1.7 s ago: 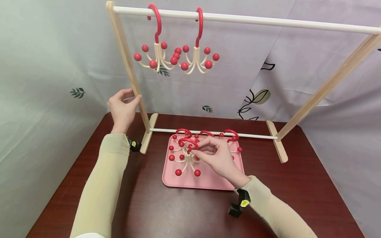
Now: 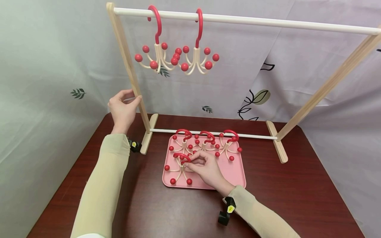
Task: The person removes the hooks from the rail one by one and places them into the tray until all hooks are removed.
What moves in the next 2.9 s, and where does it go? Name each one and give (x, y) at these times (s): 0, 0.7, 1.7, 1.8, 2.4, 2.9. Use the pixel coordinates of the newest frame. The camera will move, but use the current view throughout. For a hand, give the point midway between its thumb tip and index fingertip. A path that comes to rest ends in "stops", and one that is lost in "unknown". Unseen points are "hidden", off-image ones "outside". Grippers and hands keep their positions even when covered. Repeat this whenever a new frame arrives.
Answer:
right hand: (184, 165) (183, 162) (208, 104) (211, 96) (225, 51) (211, 35)

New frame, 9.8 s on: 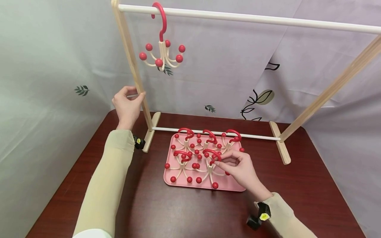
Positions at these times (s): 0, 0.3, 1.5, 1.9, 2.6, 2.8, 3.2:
right hand: (216, 162) (213, 164) (213, 165) (213, 165) (214, 163) (222, 148) unknown

